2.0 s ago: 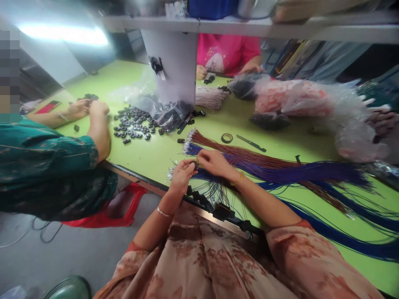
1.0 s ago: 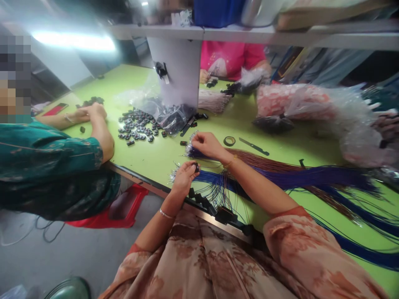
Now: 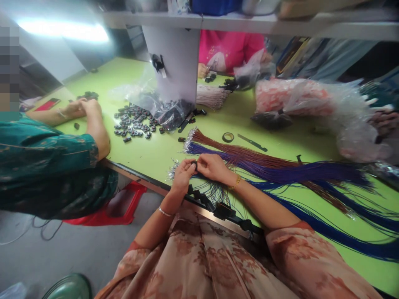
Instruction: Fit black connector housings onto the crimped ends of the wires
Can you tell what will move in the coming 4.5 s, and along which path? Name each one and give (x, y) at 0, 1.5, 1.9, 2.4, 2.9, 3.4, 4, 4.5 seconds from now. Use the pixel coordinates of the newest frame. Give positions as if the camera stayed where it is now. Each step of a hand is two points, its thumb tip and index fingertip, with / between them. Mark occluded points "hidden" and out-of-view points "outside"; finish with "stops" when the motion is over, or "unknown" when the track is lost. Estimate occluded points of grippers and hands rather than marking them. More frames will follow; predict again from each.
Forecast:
black connector housing: hidden (149, 133) (154, 149) (174, 159) (182, 164) (185, 166) stops
blue crimped wire: hidden hidden hidden (242, 182) (243, 184) (244, 186) (248, 188) (247, 188)
left hand: (197, 164)/(194, 161) (150, 142)/(154, 135) (160, 149)/(156, 149) (175, 159)/(175, 152) (182, 164)/(184, 158) (186, 166)/(184, 161) (187, 167)/(185, 163) (188, 168)/(186, 164)
right hand: (199, 165)/(201, 166) (198, 169)/(200, 171) (196, 167)/(196, 169) (186, 165)/(187, 167) (189, 167)/(193, 170) (189, 168)/(192, 172) (201, 155)/(200, 156) (201, 155)/(200, 156)

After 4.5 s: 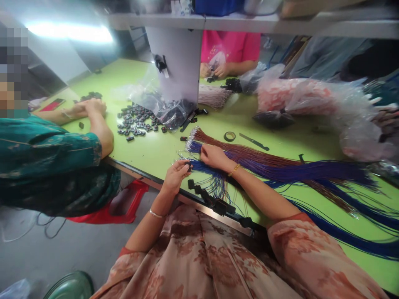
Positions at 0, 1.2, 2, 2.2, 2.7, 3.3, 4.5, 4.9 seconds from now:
black connector housing: (189, 166) (189, 163) (194, 164) (195, 162) stops
brown crimped wire: hidden hidden hidden hidden (251, 152) (249, 150) (249, 169) (248, 169)
left hand: (190, 166)/(188, 162) (189, 162)/(189, 158) (196, 162)/(192, 160) (196, 160)/(194, 158) (196, 161)/(194, 158) (195, 161)/(194, 158) (196, 159)/(195, 157) (199, 161)/(197, 158)
right hand: (203, 153)/(202, 154) (195, 163)/(200, 168) (197, 165)/(200, 169) (207, 140)/(206, 143) (203, 135)/(202, 134) (205, 127)/(205, 129) (203, 161)/(203, 163) (202, 163)/(201, 163)

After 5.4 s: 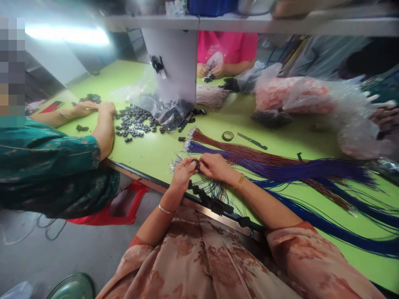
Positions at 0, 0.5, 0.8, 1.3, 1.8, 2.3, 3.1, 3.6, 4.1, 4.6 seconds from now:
black connector housing: hidden hidden hidden (132, 141) (165, 153) (190, 164) stops
left hand: (198, 162)/(196, 160) (229, 205)/(239, 200) (218, 197)/(224, 190) (132, 145)/(134, 140) (165, 155)/(163, 151) (187, 164)/(186, 159) (188, 165)/(190, 159) stops
right hand: (200, 165)/(201, 166) (202, 162)/(201, 165) (196, 171)/(196, 171) (198, 168)/(199, 170) (193, 163)/(193, 164) (196, 166)/(198, 169) (196, 169)/(200, 171) (194, 171)/(194, 173) (197, 146)/(198, 146) (199, 143)/(198, 144)

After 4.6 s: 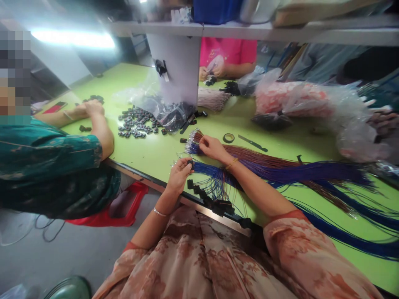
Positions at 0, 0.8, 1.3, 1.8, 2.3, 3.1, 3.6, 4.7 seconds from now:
purple crimped wire: (249, 166) (248, 175) (248, 176) (249, 176) hidden hidden hidden hidden
brown crimped wire: hidden hidden hidden hidden hidden (251, 155) (248, 169) (248, 174)
right hand: (201, 145)/(200, 146) (200, 165)/(202, 167) (200, 166)/(202, 168) (201, 167)/(201, 168) (204, 141)/(203, 143) (200, 135)/(200, 137) (201, 159)/(204, 162) (202, 165)/(203, 167)

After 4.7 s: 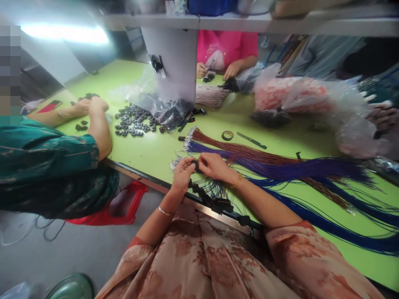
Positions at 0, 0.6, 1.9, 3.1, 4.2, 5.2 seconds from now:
black connector housing: hidden hidden (162, 152) (185, 167) (187, 164) (190, 163)
purple crimped wire: hidden hidden hidden hidden (249, 163) (243, 171)
left hand: (196, 164)/(193, 160) (220, 190)/(227, 186) (166, 155)/(163, 149) (186, 165)/(183, 162) (187, 162)/(185, 160) (189, 162)/(188, 158)
right hand: (201, 163)/(201, 165) (197, 167)/(197, 168) (187, 160)/(187, 163) (190, 170)/(190, 172) (205, 143)/(205, 143) (195, 163)/(199, 168)

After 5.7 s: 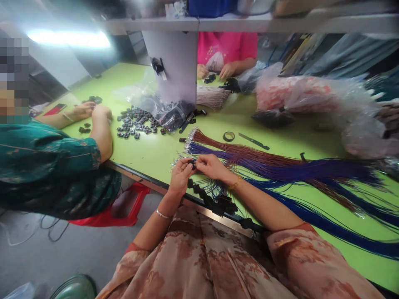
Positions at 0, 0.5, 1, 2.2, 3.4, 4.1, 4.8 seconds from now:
brown crimped wire: hidden hidden (254, 156) (250, 170) (250, 172) hidden hidden
left hand: (194, 164)/(190, 161) (195, 164)/(190, 162) (193, 161)/(191, 160) (194, 162)/(192, 158) (198, 163)/(194, 161) (234, 212)/(244, 208) (157, 138)/(159, 138)
right hand: (197, 166)/(200, 170) (197, 166)/(198, 170) (206, 138)/(207, 139) (200, 161)/(206, 166) (201, 166)/(202, 169) (195, 171)/(197, 172) (199, 162)/(198, 164)

